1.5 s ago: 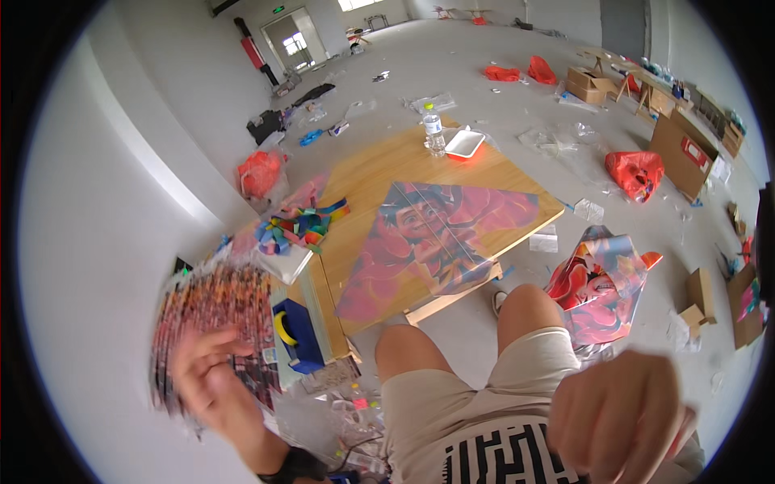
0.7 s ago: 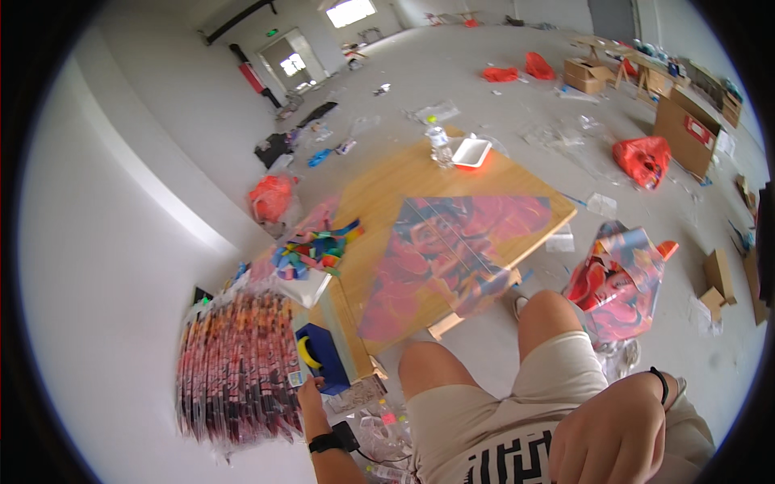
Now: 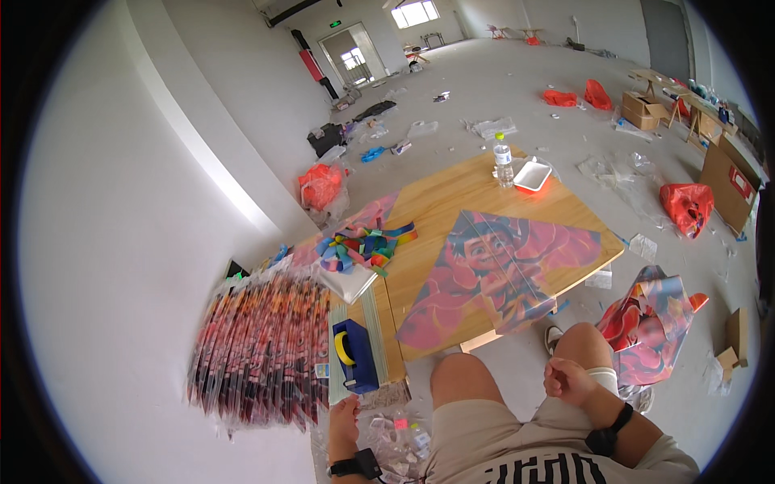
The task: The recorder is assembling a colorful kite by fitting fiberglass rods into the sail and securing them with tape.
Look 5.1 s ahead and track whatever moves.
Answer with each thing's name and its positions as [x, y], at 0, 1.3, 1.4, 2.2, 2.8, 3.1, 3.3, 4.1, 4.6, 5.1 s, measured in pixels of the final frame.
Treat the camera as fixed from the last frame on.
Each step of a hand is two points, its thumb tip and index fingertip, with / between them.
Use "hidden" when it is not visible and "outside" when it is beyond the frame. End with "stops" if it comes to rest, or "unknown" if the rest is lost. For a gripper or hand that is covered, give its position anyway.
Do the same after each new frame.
strip of clear tape: [349, 398] [499, 361] [499, 360] [513, 298] [497, 235] [496, 240] [496, 241] [501, 250] hidden hidden
left hand: [353, 395]/[357, 401] [493, 369]/[483, 361] [492, 367]/[483, 361] [507, 305]/[500, 306] [496, 244]/[484, 238] [497, 251]/[488, 242] [498, 251]/[489, 243] [502, 272]/[495, 253] [506, 265]/[503, 249] [507, 263]/[505, 243]
right hand: [555, 361]/[551, 374] [515, 365]/[514, 359] [516, 362]/[515, 356] [526, 297]/[527, 278] [507, 239]/[510, 231] [507, 245]/[508, 238] [506, 246]/[506, 238] [523, 269]/[525, 254] [528, 296]/[530, 287] [530, 298]/[532, 289]

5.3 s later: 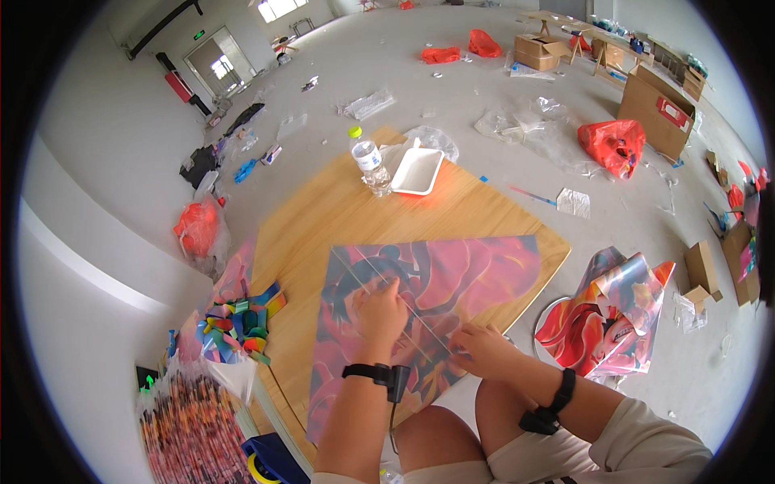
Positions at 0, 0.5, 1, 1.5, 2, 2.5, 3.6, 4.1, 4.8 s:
left hand: [397, 302]/[391, 281] [442, 383]/[430, 358] [446, 372]/[431, 350] [347, 394]/[339, 386] [309, 398]/[305, 398] [309, 388]/[305, 391] outside [305, 482]/[313, 483] outside
right hand: [457, 361]/[456, 351] [494, 437]/[489, 435] [519, 426]/[523, 419] [525, 421]/[526, 416] [516, 425]/[521, 420] [508, 427]/[513, 422] [480, 458]/[481, 455] [467, 450]/[468, 446] [466, 451]/[465, 450]

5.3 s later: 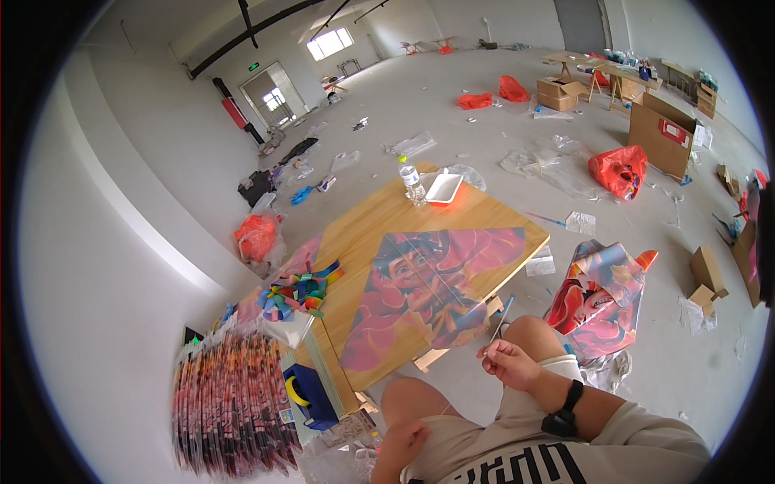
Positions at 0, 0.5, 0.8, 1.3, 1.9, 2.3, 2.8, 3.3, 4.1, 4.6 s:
thin white fiberglass rod: [466, 378] [450, 399] [438, 394] [453, 420] [448, 430] [452, 426] [453, 414] [453, 409] [456, 399] [457, 392]
short piece of clear tape: hidden [408, 346] [430, 356] [463, 379] [461, 383] [465, 408] [461, 391] [462, 386] [469, 375] [474, 378]
left hand: [427, 430]/[425, 431] [440, 375]/[440, 352] [409, 384]/[430, 363] [443, 406]/[444, 397] [436, 421]/[438, 408] [453, 422]/[449, 409] [445, 414]/[446, 408] [445, 413]/[447, 402] [447, 402]/[456, 392] [440, 401]/[452, 390]
right hand: [493, 352]/[491, 356] [463, 405]/[461, 399] [469, 417]/[467, 412] [473, 376]/[470, 374] [472, 395]/[473, 380] [471, 403]/[467, 390] [470, 396]/[455, 386] [470, 391]/[458, 383] [477, 376]/[467, 358] [490, 380]/[485, 373]

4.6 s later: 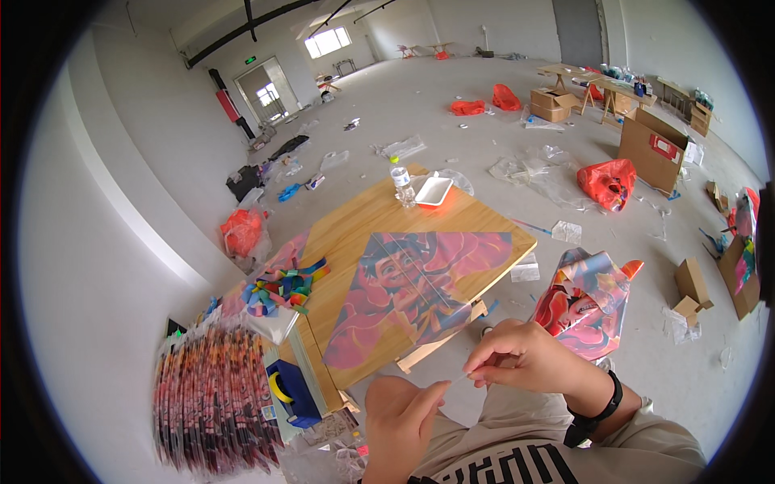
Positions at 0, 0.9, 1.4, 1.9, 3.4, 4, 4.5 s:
thin white fiberglass rod: [446, 387] hidden hidden hidden [386, 365] [395, 311] [443, 248]
left hand: [429, 397]/[441, 385] [442, 398]/[450, 392] [443, 396]/[443, 392] [446, 398]/[445, 391] [337, 352]/[338, 348] [380, 305]/[385, 303] [420, 253]/[415, 253]
right hand: [479, 376]/[475, 369] [480, 383]/[477, 376] [474, 384]/[473, 378] [469, 386]/[472, 380] [470, 397]/[468, 408] [479, 344]/[478, 344] [487, 257]/[482, 255]

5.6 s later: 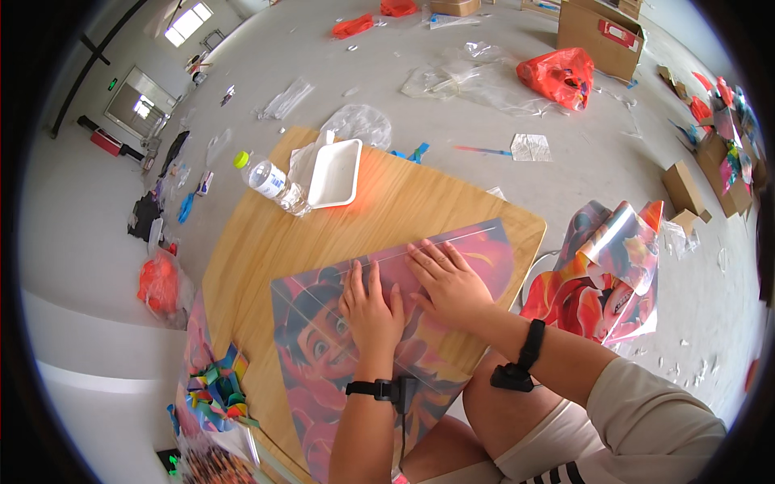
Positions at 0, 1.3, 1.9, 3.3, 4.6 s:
thin white fiberglass rod: [394, 255] [393, 259] [392, 255] [377, 263] [377, 263]
left hand: [395, 288]/[373, 262] [397, 294]/[373, 266] [399, 289]/[372, 259] outside outside
right hand: [416, 294]/[414, 255] [419, 296]/[416, 259] [421, 288]/[417, 255] [516, 439]/[510, 443] outside

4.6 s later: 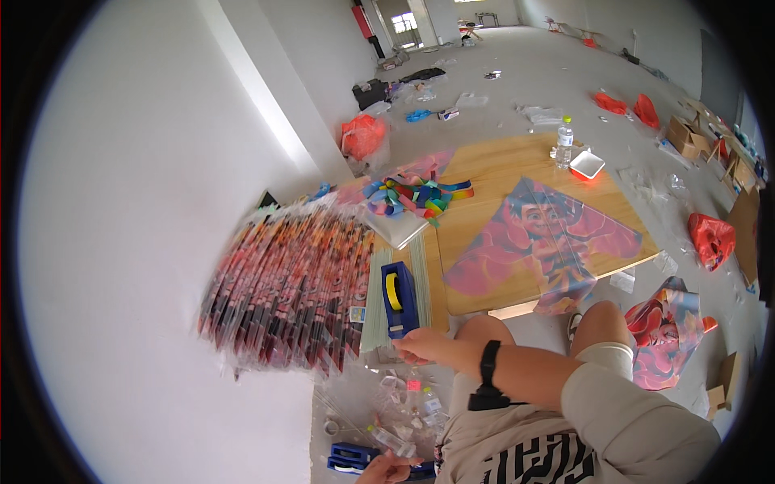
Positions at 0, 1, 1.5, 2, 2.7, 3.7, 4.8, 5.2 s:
thin white fiberglass rod: hidden [572, 324] [599, 334] [608, 348] [586, 324] [552, 313] [581, 357] [536, 352]
left hand: [386, 456]/[418, 466] [523, 360]/[525, 341] [588, 342]/[586, 308] [607, 337]/[604, 324] [568, 306]/[564, 300] [506, 283]/[498, 286] [574, 353]/[545, 341] [513, 336]/[485, 329]
right hand: [395, 341]/[401, 352] [671, 298]/[658, 291] [648, 332]/[638, 319] [618, 350]/[611, 338] [574, 378]/[557, 350] [605, 346]/[602, 336] [553, 368]/[521, 376] [561, 388]/[550, 385]

